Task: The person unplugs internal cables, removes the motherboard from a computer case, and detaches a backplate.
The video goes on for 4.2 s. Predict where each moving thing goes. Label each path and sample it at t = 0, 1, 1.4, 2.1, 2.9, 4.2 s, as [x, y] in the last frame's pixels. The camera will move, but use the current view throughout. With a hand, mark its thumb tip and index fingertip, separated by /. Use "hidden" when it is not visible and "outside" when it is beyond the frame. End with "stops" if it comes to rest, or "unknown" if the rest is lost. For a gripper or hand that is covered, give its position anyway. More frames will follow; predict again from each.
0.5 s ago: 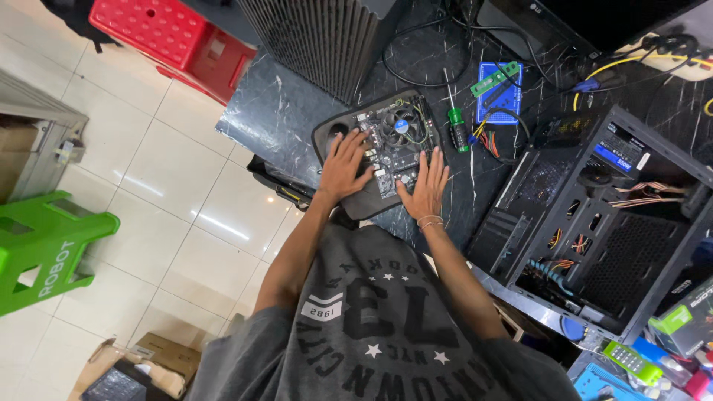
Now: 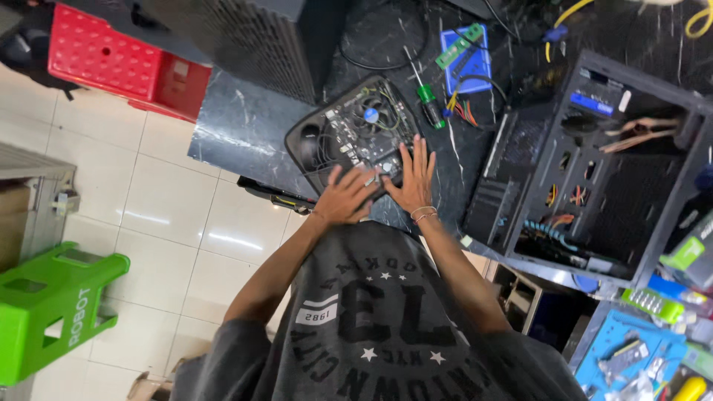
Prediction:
bundle of multicoloured power cables: [564, 200] [564, 200] [564, 200] [564, 200] [564, 200] [594, 204]
left hand: [373, 202]/[379, 182] [417, 257]/[433, 246] [386, 313]/[389, 294] [461, 292]/[477, 289] [556, 209]/[568, 189] [571, 199]/[572, 192]
right hand: [382, 175]/[401, 142] [414, 276]/[421, 261] [429, 321]/[442, 312] [477, 294]/[466, 280] [636, 262]/[611, 223] [582, 207]/[579, 206]

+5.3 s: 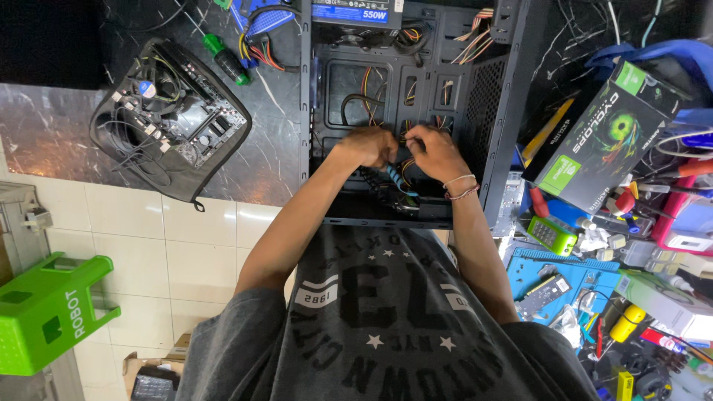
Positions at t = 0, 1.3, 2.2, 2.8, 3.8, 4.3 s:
black computer case: [407, 106] [394, 92] [364, 90] [420, 95] [521, 107] [468, 112]
bundle of multicoloured power cables: [403, 150] [326, 116] stops
left hand: [386, 169]/[393, 161] [286, 99]/[292, 94] [282, 73]/[288, 90] [306, 67]/[306, 87] [454, 87]/[441, 100] [378, 101]/[377, 108]
right hand: [410, 142]/[403, 138] [292, 116]/[301, 139] [317, 118]/[316, 138] [471, 134]/[474, 153] [614, 146]/[637, 139] [428, 179]/[425, 165]

